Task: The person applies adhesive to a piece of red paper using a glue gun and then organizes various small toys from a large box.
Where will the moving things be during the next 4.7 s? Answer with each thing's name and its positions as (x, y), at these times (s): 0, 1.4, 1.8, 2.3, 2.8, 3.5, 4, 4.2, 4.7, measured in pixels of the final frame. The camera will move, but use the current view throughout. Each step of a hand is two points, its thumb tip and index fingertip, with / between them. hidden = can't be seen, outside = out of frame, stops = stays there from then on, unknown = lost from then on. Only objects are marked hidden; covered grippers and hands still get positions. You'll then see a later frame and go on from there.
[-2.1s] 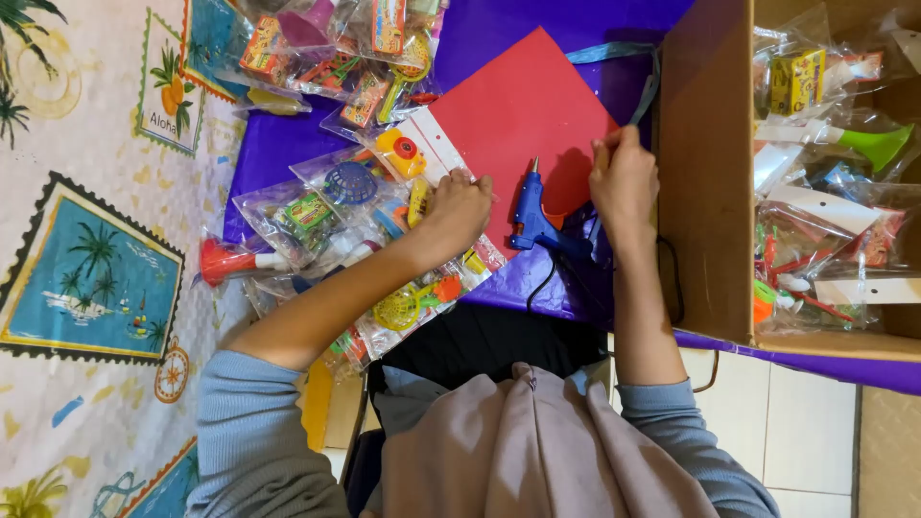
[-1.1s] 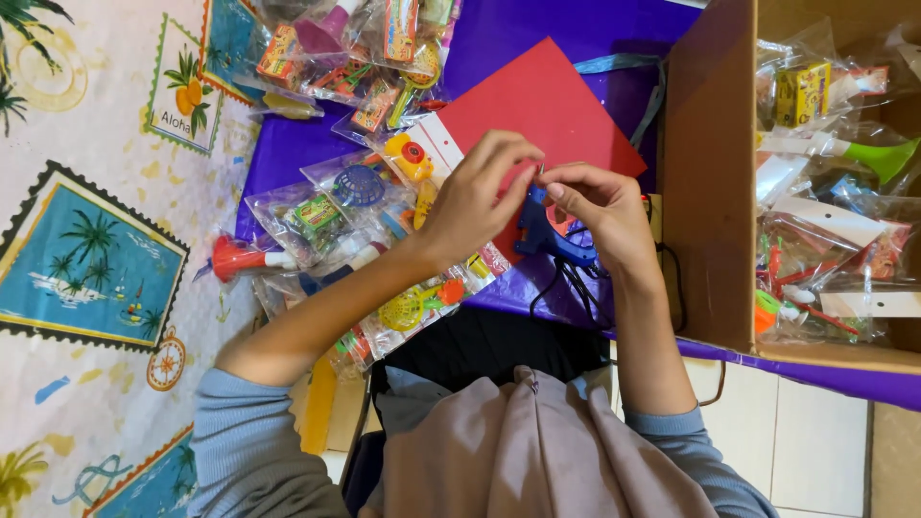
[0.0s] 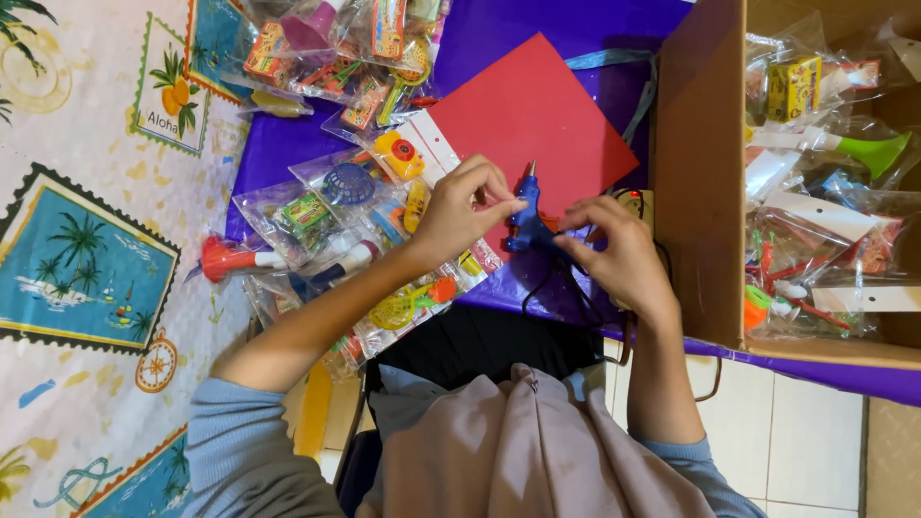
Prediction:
blue hot glue gun: (527, 216) (574, 209) (562, 209) (519, 204) (515, 199) (517, 200) (502, 201) (519, 197) (555, 200)
clear bag with yellow and blue toy: (409, 206) (409, 209) (413, 225) (409, 230) (411, 232) (411, 231) (409, 231) (409, 225) (409, 211)
left hand: (522, 206)/(506, 201) (485, 212)/(475, 195) (483, 189)/(464, 194) (461, 173)/(454, 190) (460, 176)/(456, 188) (459, 176)/(454, 189) (467, 180)/(463, 184) (466, 200)/(460, 198) (468, 203)/(470, 199)
right hand: (556, 243)/(560, 225) (552, 224)/(550, 233) (539, 222)/(547, 229) (507, 221)/(528, 215) (505, 218)/(525, 211) (508, 221)/(528, 214) (509, 230)/(517, 202) (512, 223)/(526, 196) (542, 222)/(557, 218)

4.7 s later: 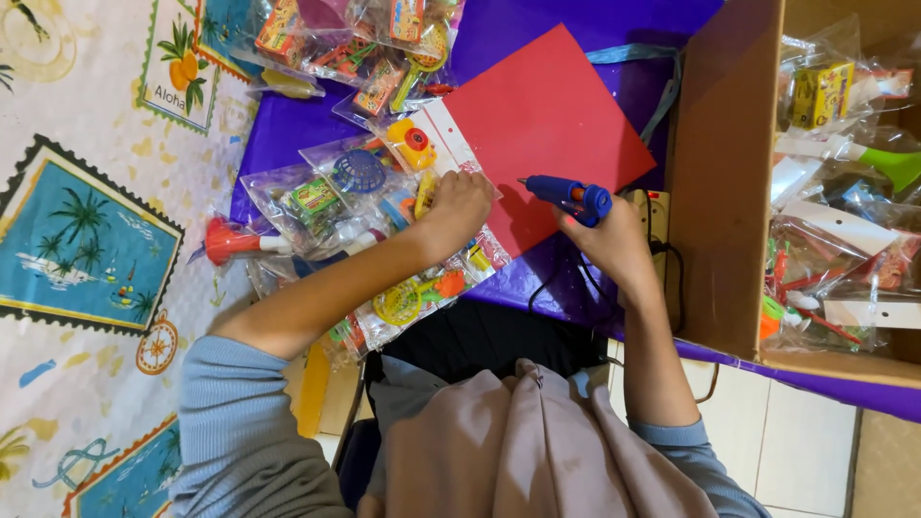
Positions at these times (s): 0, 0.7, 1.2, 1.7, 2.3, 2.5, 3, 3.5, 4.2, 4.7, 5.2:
blue hot glue gun: (570, 197) (571, 197) (564, 202) (547, 209) (526, 204) (527, 203) (527, 205) (540, 214) (565, 223) (566, 218) (544, 217)
left hand: (478, 195)/(480, 191) (482, 204)/(480, 201) (486, 200)/(481, 193) (477, 185)/(470, 185) (470, 187)/(470, 189) (469, 187)/(470, 189) (468, 188)/(468, 191) (482, 199)/(479, 202) (477, 215)/(478, 213) (485, 208)/(489, 209) (489, 200)/(484, 204)
right hand: (555, 219)/(570, 215) (557, 218)/(572, 216) (547, 221)/(567, 221) (533, 229)/(549, 223) (514, 224)/(533, 215) (515, 224)/(534, 215) (519, 228)/(535, 216) (535, 238)/(544, 218) (549, 245)/(568, 232) (549, 234)/(569, 223) (533, 239)/(548, 226)

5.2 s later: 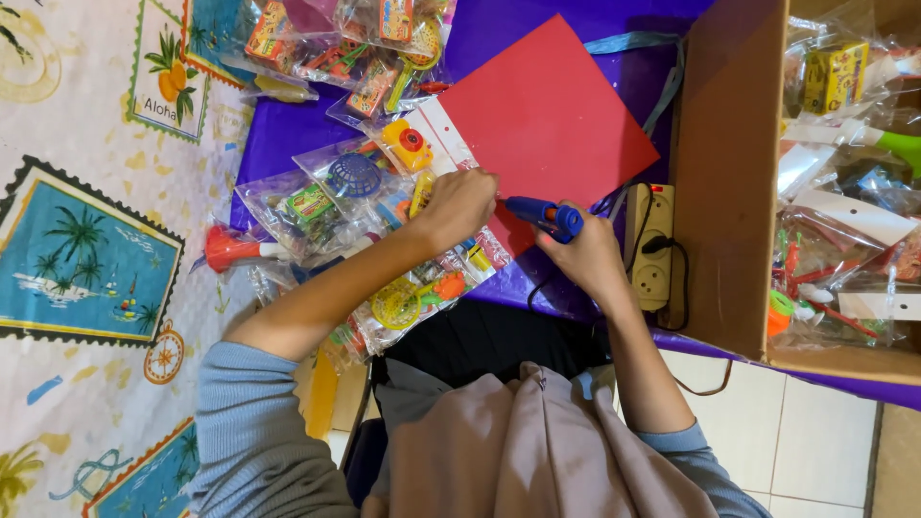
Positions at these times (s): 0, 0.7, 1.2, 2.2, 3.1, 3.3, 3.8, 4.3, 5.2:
blue hot glue gun: (545, 216) (538, 218) (539, 221) (576, 238) (579, 191) (582, 187) (585, 198) stops
left hand: (489, 201)/(484, 205) (489, 199)/(487, 205) (485, 217)/(486, 215) (472, 234)/(480, 224) (484, 212)/(479, 209) (474, 186)/(469, 183) (480, 192)/(476, 187) (491, 195)/(487, 188) (553, 239)/(566, 202)
right hand: (534, 240)/(549, 227) (528, 240)/(548, 230) (535, 245)/(550, 233) (564, 262)/(583, 256) (575, 232)/(604, 197) (554, 233)/(562, 196) (492, 240)/(504, 197) (505, 226)/(504, 197) (551, 265)/(558, 234)

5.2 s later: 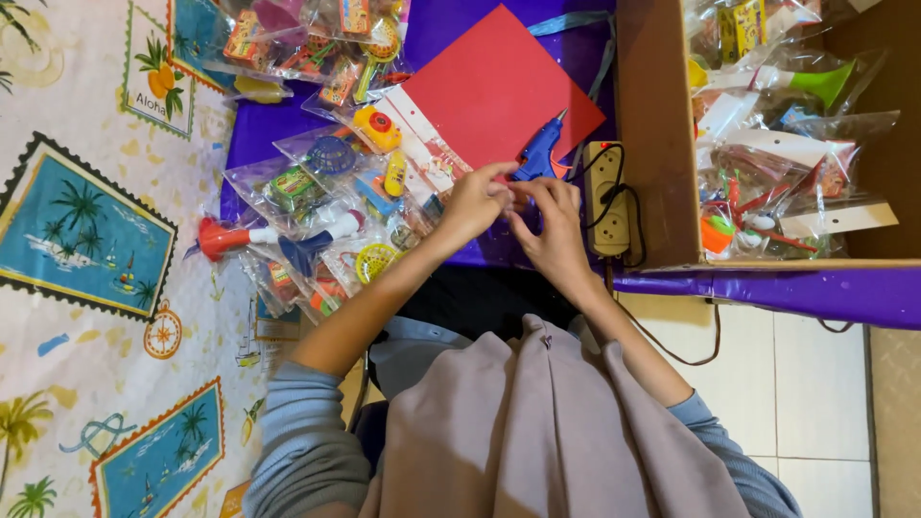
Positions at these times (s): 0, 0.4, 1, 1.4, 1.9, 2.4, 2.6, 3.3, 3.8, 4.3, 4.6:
left hand: (512, 197)/(520, 163) (525, 201)/(530, 181) (512, 247)/(492, 203) (516, 244)/(494, 206) (517, 242)/(494, 207) (513, 242)/(496, 208) (517, 236)/(502, 211) (689, 271)/(712, 207) (692, 272)/(708, 218) (695, 270)/(710, 208) (703, 267)/(718, 217)
right hand: (510, 216)/(512, 185) (523, 208)/(523, 201) (550, 210)/(558, 221) (546, 208)/(543, 205) (539, 207)/(530, 204) (569, 219)/(542, 193) (573, 223)/(562, 216) (715, 200)/(706, 189) (714, 200)/(710, 176) (678, 201)/(651, 175) (686, 218)/(671, 208)

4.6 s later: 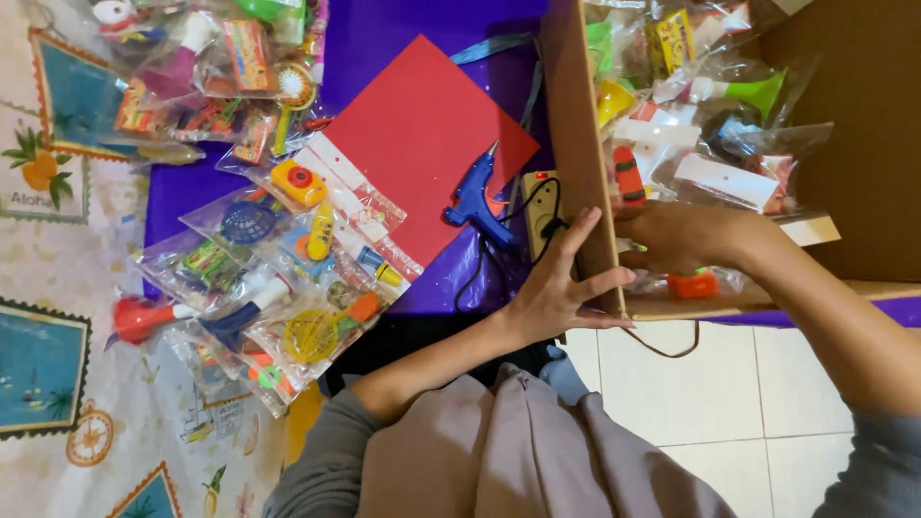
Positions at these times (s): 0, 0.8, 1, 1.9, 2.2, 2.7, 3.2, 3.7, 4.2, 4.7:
clear bag with red and yellow toy and white header: hidden hidden hidden (642, 212) (481, 258) (414, 247) (402, 289) (411, 281) (383, 258) (399, 256)
left hand: (635, 320)/(639, 275) (628, 315)/(635, 274) (627, 313)/(636, 275) (529, 289)/(543, 226) (449, 271)/(471, 245) (376, 269)/(396, 255) (381, 296)/(395, 281) (386, 286)/(398, 270) (332, 271)/(352, 259) (381, 279)/(346, 246)
right hand: (618, 262)/(606, 247) (680, 254)/(669, 249) (657, 281)/(636, 279) (710, 292)/(715, 252) (549, 271)/(528, 249) (470, 250)/(470, 209) (407, 270)/(403, 264) (427, 259)/(427, 250) (450, 236)/(467, 182) (421, 256)/(426, 230)

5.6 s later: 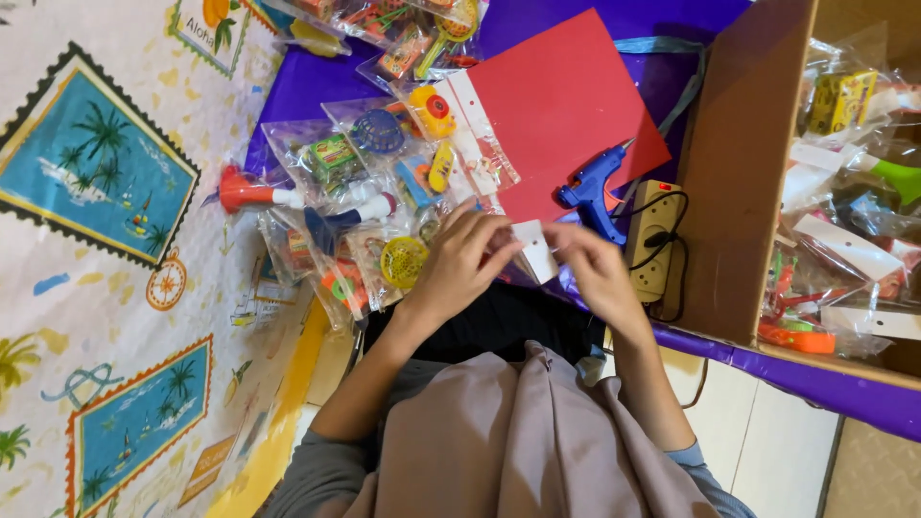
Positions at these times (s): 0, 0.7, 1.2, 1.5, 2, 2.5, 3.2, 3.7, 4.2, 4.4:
blue hot glue gun: (593, 184) (598, 179) (602, 194) (569, 210) (557, 206) (552, 202) stops
clear bag with red and yellow toy and white header: (507, 248) (476, 223) (470, 219) (500, 249) (490, 260) (495, 246) stops
left hand: (525, 248)/(516, 222) (481, 213)/(465, 187) (476, 208)/(463, 177) (517, 238)/(503, 199) (501, 229)/(500, 193) (500, 215)/(497, 179) stops
right hand: (561, 239)/(538, 226) (592, 216)/(617, 175) (583, 212)/(576, 211) (559, 226)/(569, 221) (550, 227)/(559, 208) (543, 224)/(554, 203) (540, 227)/(552, 204) (536, 223)/(552, 204) (547, 227)/(561, 211) (546, 225)/(562, 212)

